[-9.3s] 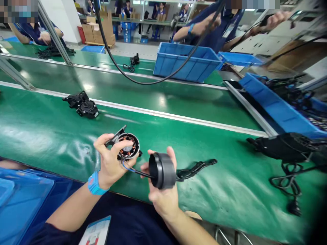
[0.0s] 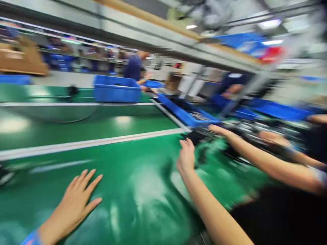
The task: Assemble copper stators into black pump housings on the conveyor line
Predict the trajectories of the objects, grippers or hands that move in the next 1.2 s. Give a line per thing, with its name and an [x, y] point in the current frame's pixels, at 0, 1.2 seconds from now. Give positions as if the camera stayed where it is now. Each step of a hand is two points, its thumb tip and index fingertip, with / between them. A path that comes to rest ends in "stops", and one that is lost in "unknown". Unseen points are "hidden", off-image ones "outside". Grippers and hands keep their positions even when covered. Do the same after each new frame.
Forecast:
pair of black pump housings: [4, 175] outside
left hand: [99, 200]/[103, 179] outside
right hand: [174, 140]/[179, 138] [116, 183]/[111, 173]

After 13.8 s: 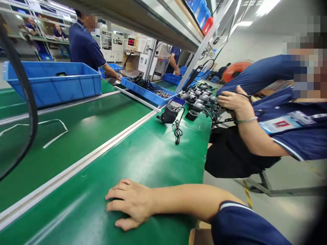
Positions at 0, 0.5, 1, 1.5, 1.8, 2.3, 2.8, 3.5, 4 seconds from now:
pair of copper stators with black caps and cords: hidden hidden hidden outside outside outside [131, 205] [133, 198] [133, 198]
right hand: [113, 231]/[106, 211] [116, 210]/[106, 206] [114, 213]/[105, 206] [94, 235]/[86, 206] outside/[30, 244] [116, 164]/[119, 159] [172, 148]/[177, 143] [162, 155]/[157, 141] unknown

